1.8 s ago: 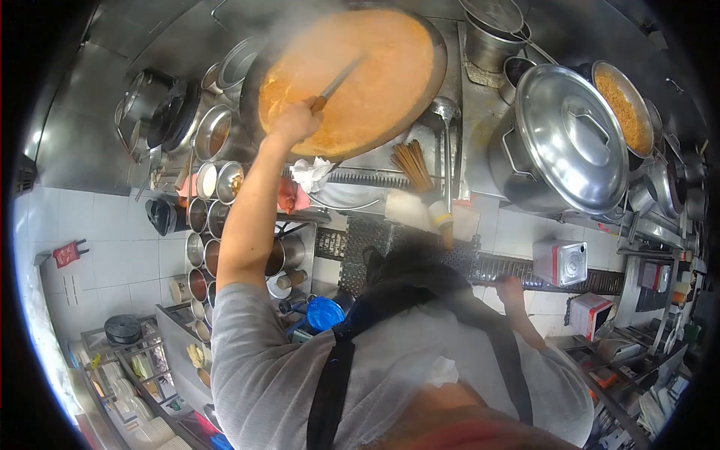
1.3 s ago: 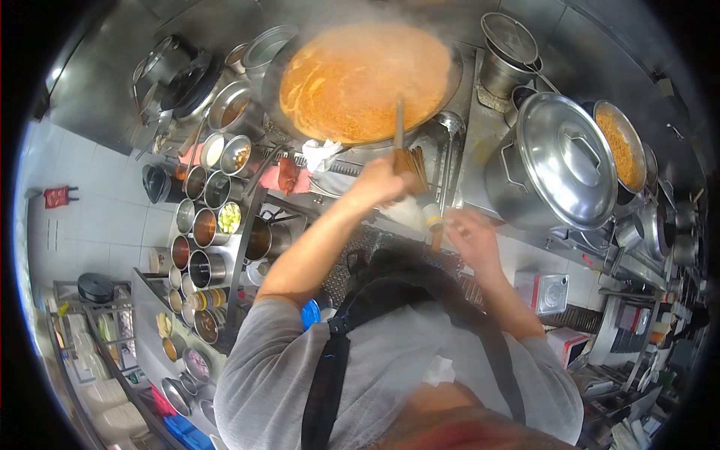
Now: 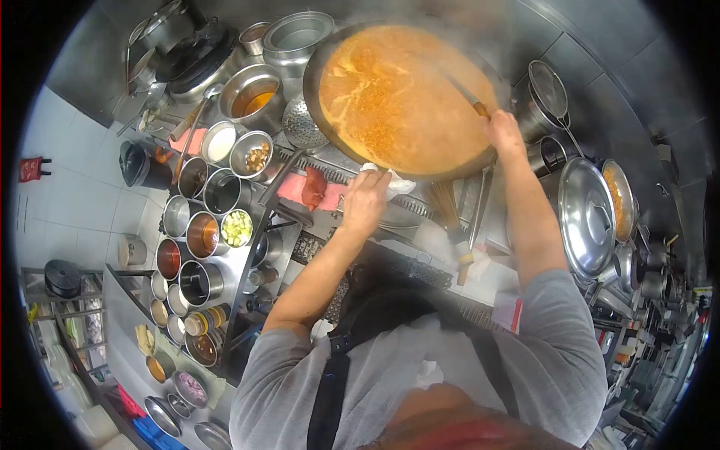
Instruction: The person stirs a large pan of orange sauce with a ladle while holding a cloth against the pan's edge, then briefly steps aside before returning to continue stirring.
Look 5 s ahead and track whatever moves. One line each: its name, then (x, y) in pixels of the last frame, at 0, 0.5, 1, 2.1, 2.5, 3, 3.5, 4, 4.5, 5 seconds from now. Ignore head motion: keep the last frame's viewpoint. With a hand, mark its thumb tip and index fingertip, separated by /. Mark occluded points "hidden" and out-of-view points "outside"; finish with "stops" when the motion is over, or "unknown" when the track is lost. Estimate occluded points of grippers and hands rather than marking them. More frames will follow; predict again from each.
long metal ladle with wooden handle: (464, 92) (528, 128) (502, 181) (475, 97) (523, 137) (494, 188) (437, 135) (459, 99) (526, 139) (501, 183)
right hand: (485, 115)/(485, 107) (562, 164)/(565, 150) (550, 225)/(551, 203) (499, 123)/(499, 115) (560, 176)/(563, 164) (544, 231)/(547, 209) (475, 167)/(475, 150) (476, 122)/(478, 116) (560, 174)/(561, 161) (547, 229)/(546, 208)

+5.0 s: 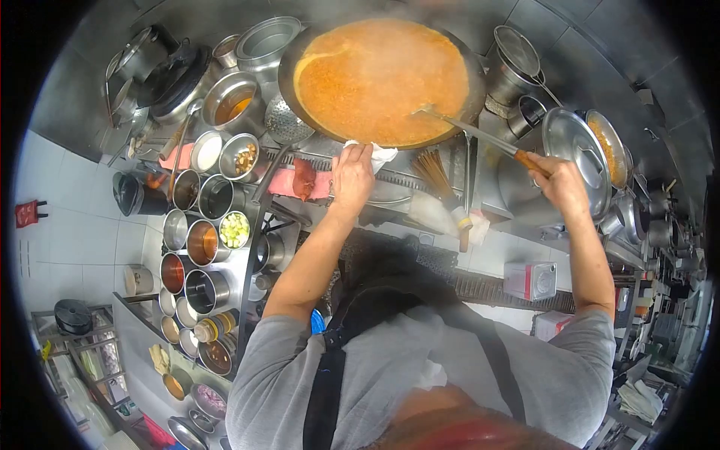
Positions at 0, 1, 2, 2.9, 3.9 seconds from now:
long metal ladle with wooden handle: (479, 134) (445, 61) (487, 137) (366, 70) (501, 155)
left hand: (368, 155)/(369, 143) (366, 157)/(369, 143) (367, 158)/(365, 143) (366, 163)/(363, 144) (366, 170)/(364, 144)
right hand: (534, 170)/(528, 150) (475, 78)/(477, 75) (557, 165)/(557, 145) (410, 98)/(409, 81) (569, 201)/(566, 174)

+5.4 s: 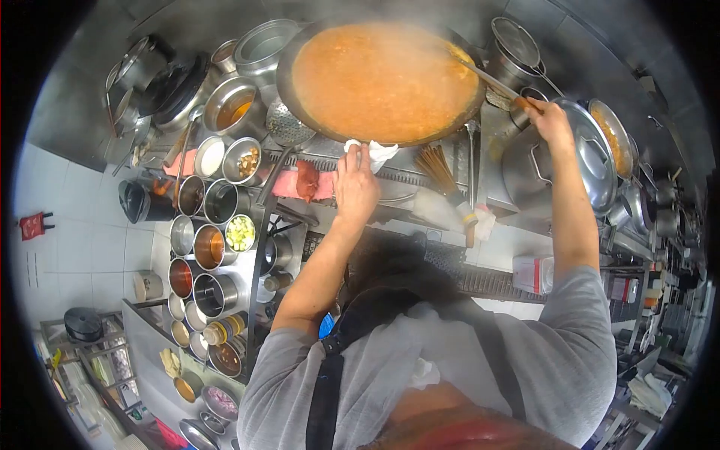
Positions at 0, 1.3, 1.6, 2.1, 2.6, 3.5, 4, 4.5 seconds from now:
long metal ladle with wooden handle: (492, 81) (411, 79) (431, 62) (501, 86) (470, 124) (414, 62) (503, 85) (490, 137)
left hand: (366, 170)/(363, 144) (365, 170)/(361, 144) (366, 171)/(362, 144) (366, 170)/(363, 144) (366, 170)/(362, 143) (365, 171)/(362, 145) (370, 172)/(364, 138) (335, 260)/(332, 262)
right hand: (526, 105)/(527, 96) (442, 97)/(436, 83) (460, 80)/(455, 67) (552, 118)/(552, 104) (534, 150)/(531, 129) (450, 79)/(446, 70) (548, 113)/(551, 101) (548, 171)/(547, 149)

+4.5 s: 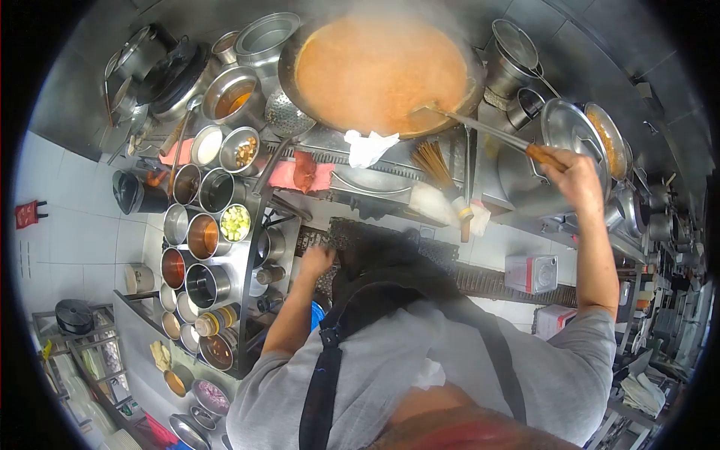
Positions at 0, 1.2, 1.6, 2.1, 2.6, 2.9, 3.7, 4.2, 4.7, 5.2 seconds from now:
long metal ladle with wooden handle: (489, 130) (472, 70) (502, 93) (484, 112) (444, 83) (438, 64) (508, 100) (444, 99) (431, 54) (494, 70)
left hand: (330, 252)/(327, 254) (309, 386)/(296, 395) (315, 405)/(313, 415) (312, 406)/(316, 412) (312, 405)/(315, 411) (316, 404)/(313, 412) (332, 398)/(313, 415) stops
right hand: (545, 164)/(544, 144) (494, 77)/(491, 71) (535, 108)/(531, 98) (522, 124)/(516, 112) (472, 89)/(466, 80) (460, 67)/(462, 63) (546, 114)/(543, 102) (477, 116)/(469, 102) (455, 66)/(456, 63) (533, 85)/(530, 77)

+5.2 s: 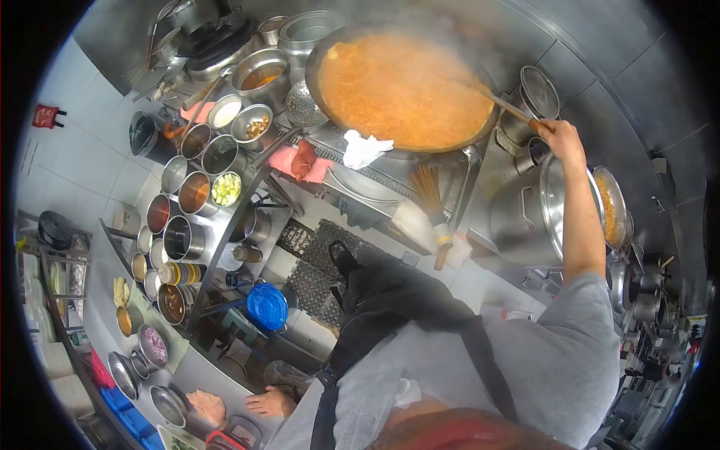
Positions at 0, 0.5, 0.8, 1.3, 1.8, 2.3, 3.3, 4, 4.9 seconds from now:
long metal ladle with wooden handle: (503, 103) (478, 138) (447, 120) (446, 85) (503, 97) (497, 146) (445, 82) (522, 126) (438, 104)
right hand: (538, 124)/(538, 117) (518, 168)/(516, 150) (477, 144)/(474, 127) (462, 100)/(463, 95) (536, 115)/(538, 108) (551, 176)/(551, 157) (464, 95)/(463, 89) (570, 159)/(570, 141) (461, 123)/(461, 115)

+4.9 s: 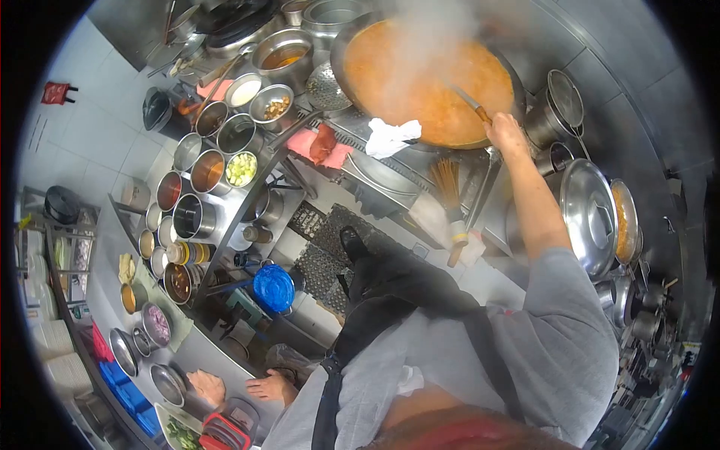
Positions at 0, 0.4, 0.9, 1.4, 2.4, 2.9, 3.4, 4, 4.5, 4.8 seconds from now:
long metal ladle with wooden handle: (467, 100) (500, 79) (560, 134) (495, 141) (454, 49) (555, 164) (500, 144) (471, 84) (530, 104) (557, 142)
right hand: (489, 122)/(489, 114) (525, 101)/(524, 92) (607, 170)/(608, 151) (551, 179)/(551, 158) (501, 89)/(503, 72) (610, 217)/(612, 191) (536, 180)/(533, 160) (490, 108)/(489, 97) (555, 133)/(556, 123) (594, 177)/(596, 161)

